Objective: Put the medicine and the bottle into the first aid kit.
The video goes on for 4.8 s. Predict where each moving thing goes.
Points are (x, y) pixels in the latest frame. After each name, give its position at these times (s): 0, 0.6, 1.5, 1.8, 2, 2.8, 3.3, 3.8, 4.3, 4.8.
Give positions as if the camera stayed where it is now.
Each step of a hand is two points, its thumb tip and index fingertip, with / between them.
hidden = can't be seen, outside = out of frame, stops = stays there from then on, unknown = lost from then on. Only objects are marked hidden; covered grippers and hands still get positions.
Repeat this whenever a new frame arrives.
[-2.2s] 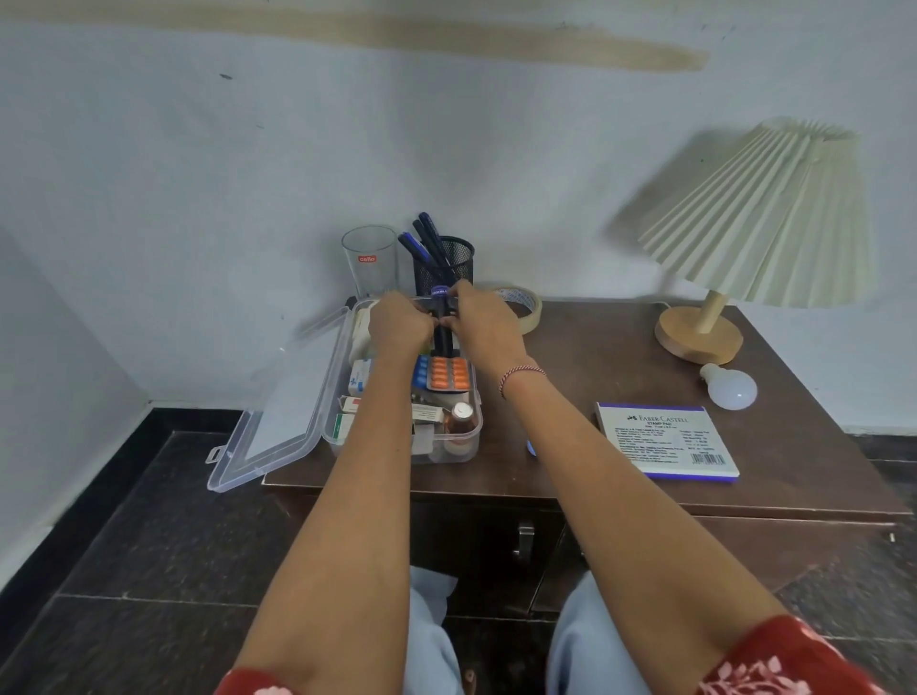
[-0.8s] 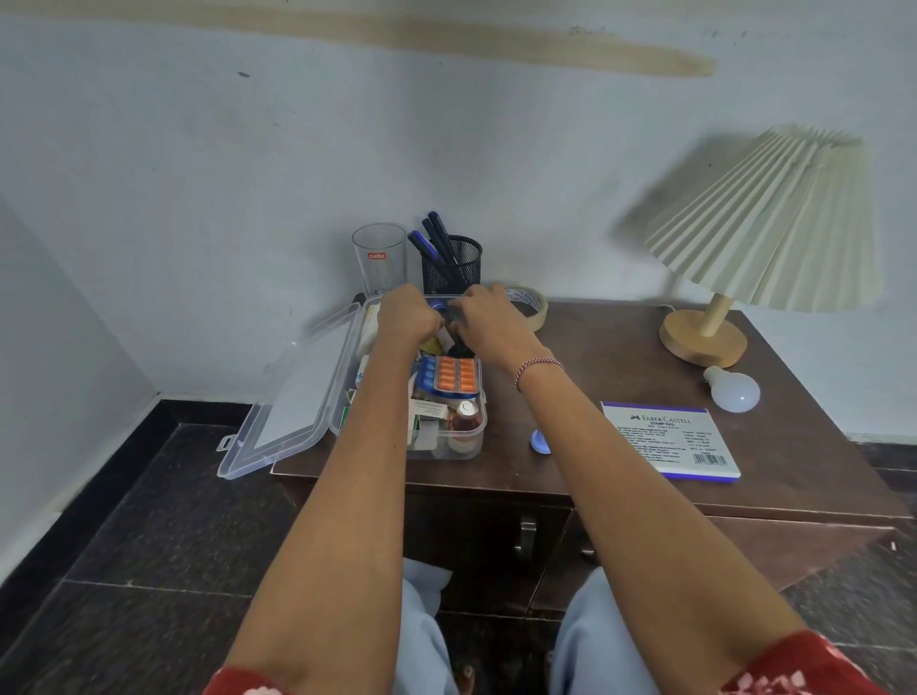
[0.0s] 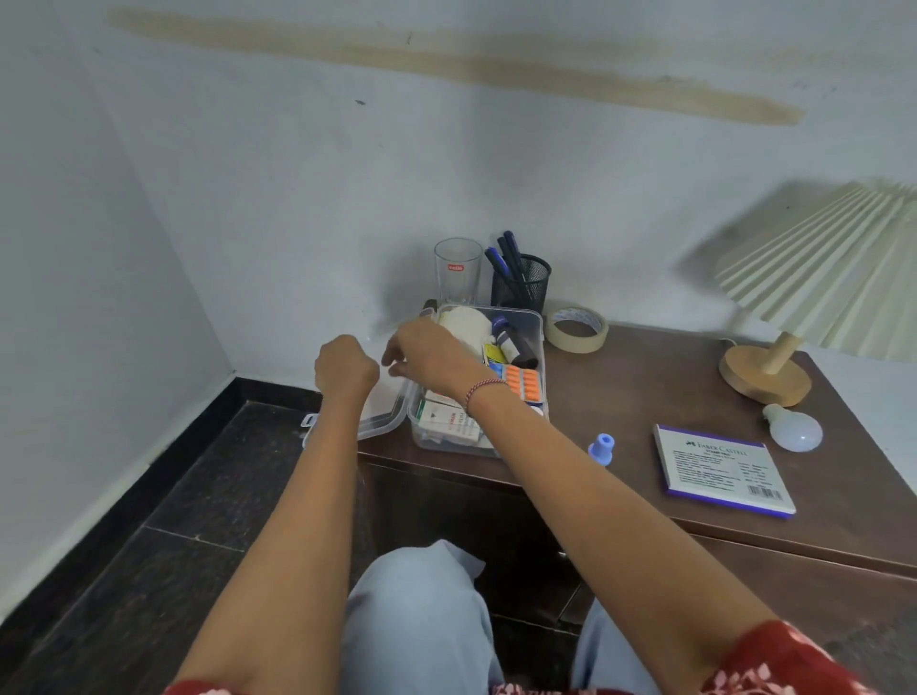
clear plastic first aid box: (483, 381) (480, 383) (463, 384) (440, 392) (437, 394) (455, 384) (460, 382) (461, 375) stops
left hand: (362, 366)/(358, 363) (322, 391)/(319, 386) (290, 297)/(298, 285) (289, 257)/(298, 241) (300, 250)/(317, 239) (410, 246)/(424, 233) (436, 351)/(438, 328) (448, 383)/(449, 364) (408, 405)/(430, 354) (404, 393)/(412, 372)
right hand: (390, 361)/(385, 351) (402, 356)/(395, 350) (339, 281)/(309, 274) (352, 243)/(324, 231) (367, 230)/(346, 219) (466, 247)/(459, 240) (467, 359)/(465, 342) (485, 402)/(478, 373) (508, 414)/(496, 365) (516, 410)/(499, 357)

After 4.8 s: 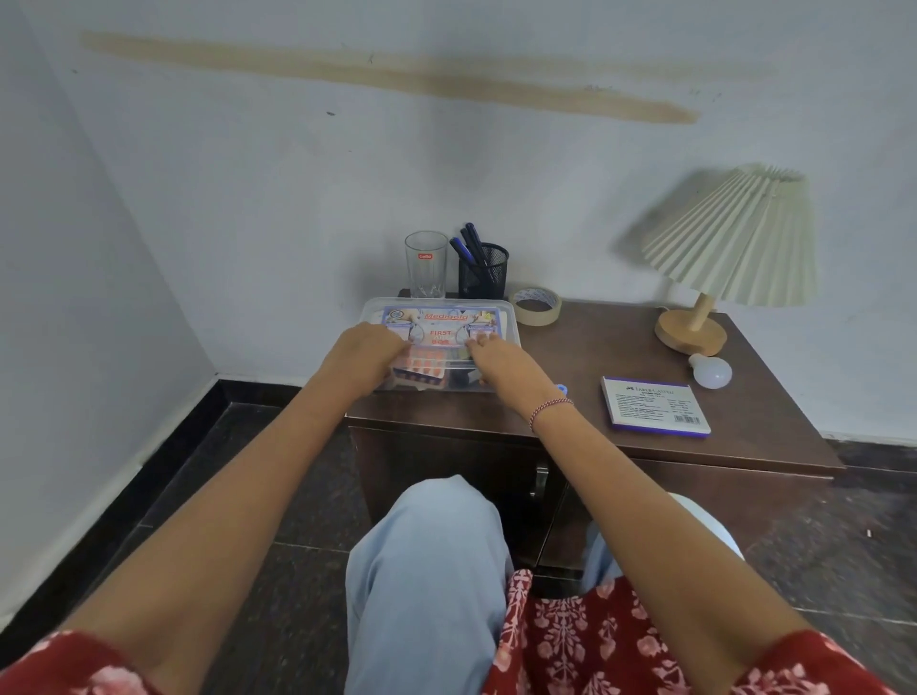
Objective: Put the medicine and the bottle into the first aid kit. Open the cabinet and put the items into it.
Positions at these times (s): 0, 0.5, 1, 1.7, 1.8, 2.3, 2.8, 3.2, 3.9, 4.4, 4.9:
left brown cabinet door: (451, 467) (451, 467) (451, 467) (451, 467) (451, 467) (451, 467) (451, 467) (451, 467) (451, 467) (453, 501) (458, 524)
right brown cabinet door: (695, 499) (695, 499) (695, 499) (695, 499) (695, 499) (695, 499) (695, 499) (695, 499) (695, 499) (730, 604) outside
left hand: (389, 363)/(395, 347) (394, 359)/(410, 336) (396, 365)/(409, 336) (420, 366)/(410, 330) (442, 362)/(432, 327) (494, 326)/(487, 297) (509, 334)/(494, 289) (556, 381)/(536, 328) (556, 479)/(573, 420) (550, 497)/(569, 431) (581, 529)/(563, 493)
right hand: (486, 371)/(469, 328) (487, 366)/(476, 335) (487, 361)/(481, 358) (476, 361)/(474, 340) (479, 357)/(478, 343) (510, 303)/(497, 301) (515, 299)/(505, 289) (554, 342)/(548, 312) (590, 483)/(588, 453) (595, 490)/(592, 448) (580, 510)/(584, 479)

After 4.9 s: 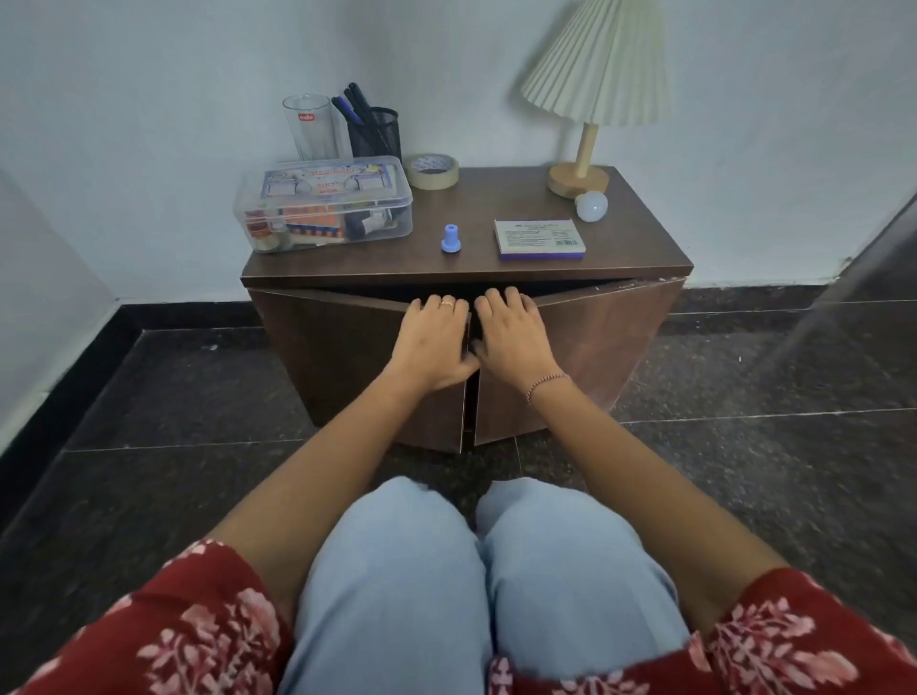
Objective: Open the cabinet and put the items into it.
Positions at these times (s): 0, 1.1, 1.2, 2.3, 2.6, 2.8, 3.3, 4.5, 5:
left brown cabinet door: (370, 367) (341, 405) (332, 413) (260, 492) (253, 481) (246, 463) (251, 445) (259, 442) (259, 442)
right brown cabinet door: (576, 358) (607, 391) (609, 392) (682, 447) (681, 429) (681, 425) (670, 412) (665, 383) (665, 383)
left hand: (475, 345)/(459, 320) (414, 416)/(412, 410) (400, 426)/(402, 419) (261, 505)/(271, 480) (251, 501)/(269, 471) (222, 503)/(263, 473) (269, 501)/(283, 474) (345, 491)/(354, 436) (407, 405)/(410, 363)
right hand: (475, 334)/(478, 308) (532, 404)/(532, 383) (535, 404)/(535, 386) (656, 476)/(657, 464) (681, 476)/(679, 461) (697, 474)/(679, 463) (642, 483)/(631, 445) (545, 484)/(536, 421) (454, 416)/(444, 372)

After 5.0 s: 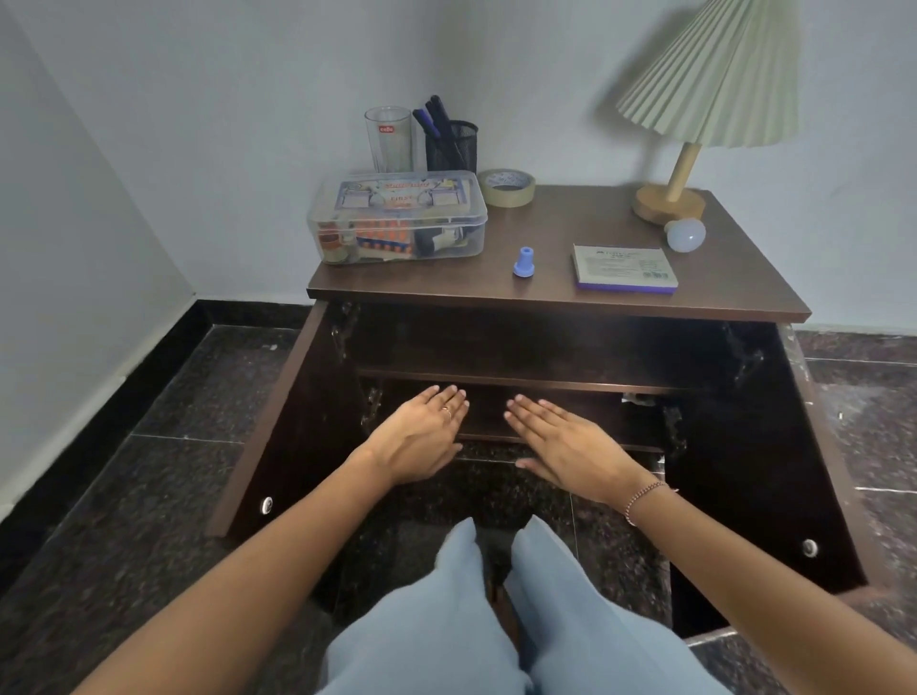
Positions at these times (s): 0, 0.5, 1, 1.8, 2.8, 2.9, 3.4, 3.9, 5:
clear plastic first aid box: (400, 216) (400, 216) (399, 210) (385, 215) (362, 291) (376, 312) (455, 404) (545, 385) (617, 345)
left hand: (462, 436)/(469, 390) (429, 285)/(427, 253) (335, 198)/(301, 201) (297, 223)/(305, 220) (242, 285)/(263, 270) (254, 302)/(275, 285) (338, 368)/(352, 360) (451, 368)/(453, 367) (563, 367)/(576, 328)
right hand: (512, 456)/(505, 405) (440, 279)/(437, 249) (461, 199)/(493, 190) (466, 222)/(470, 217) (463, 283)/(464, 274) (474, 304)/(473, 301) (551, 398)/(543, 386) (617, 389)/(618, 393) (648, 387)/(645, 332)

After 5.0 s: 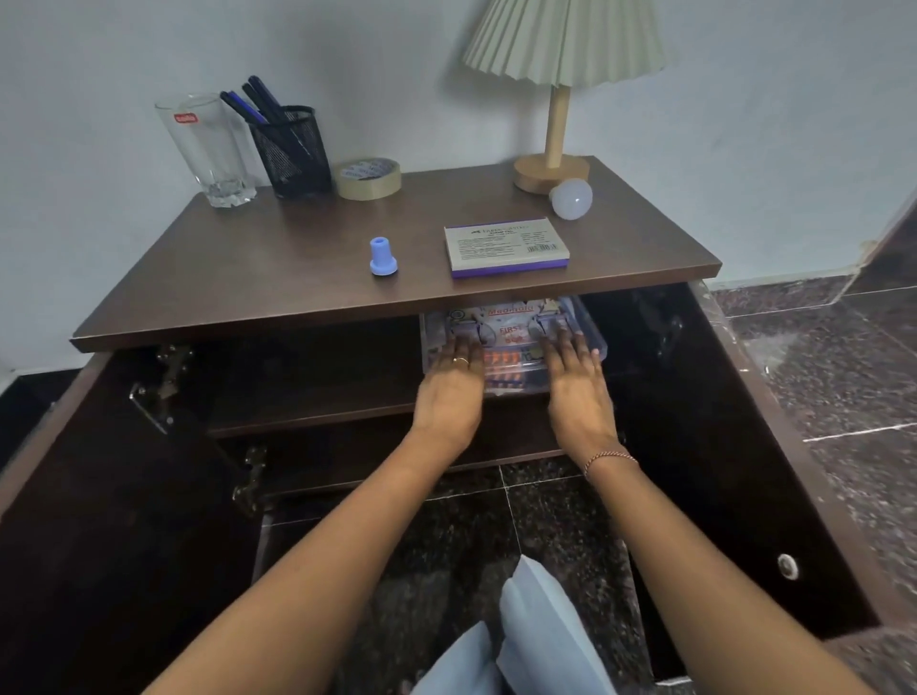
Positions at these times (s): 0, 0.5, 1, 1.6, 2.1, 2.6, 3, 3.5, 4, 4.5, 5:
flat white and purple stamp pad box: (504, 246) (504, 246) (504, 246) (504, 246) (504, 246) (503, 247) (505, 251) (498, 269) (463, 314) (395, 371) (375, 379)
left hand: (465, 378)/(472, 328) (461, 363)/(475, 350) (470, 354)/(479, 351) (500, 367)/(494, 315) (492, 280)/(481, 296) (466, 261)/(457, 242) (459, 268)/(458, 237) (446, 282)/(439, 269) (404, 339)/(395, 325) (353, 398)/(334, 390) (348, 409)/(316, 384)
right hand: (567, 383)/(550, 320) (582, 367)/(569, 355) (584, 352)/(569, 346) (534, 366)/(518, 309) (519, 292)/(516, 272) (546, 254)/(551, 228) (561, 248)/(562, 235) (559, 265)/(562, 256) (518, 333)/(525, 317) (447, 380)/(450, 356) (414, 370)/(415, 350)

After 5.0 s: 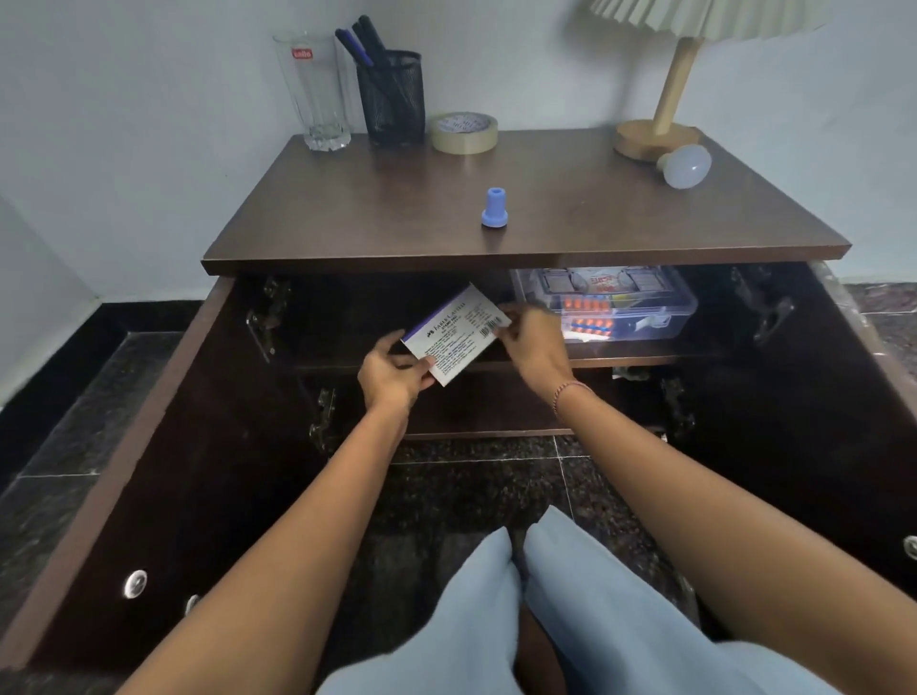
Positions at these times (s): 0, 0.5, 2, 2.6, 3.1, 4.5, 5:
flat white and purple stamp pad box: (456, 334) (453, 333) hidden (469, 317) stops
small blue stamp: (494, 208) (494, 208) (494, 208) (493, 204) (496, 224) (490, 313) (491, 313)
left hand: (431, 359)/(399, 333) (433, 343)/(412, 346) (460, 286)/(469, 276) (479, 206)/(476, 191) (488, 229)/(484, 209) (485, 309)/(477, 307) (486, 307)/(476, 305)
right hand: (499, 327)/(499, 309) (474, 326)/(470, 295) (487, 294)/(481, 280) (511, 200)/(503, 185) (513, 224)/(500, 200) (495, 298)/(494, 292) (493, 303)/(499, 297)

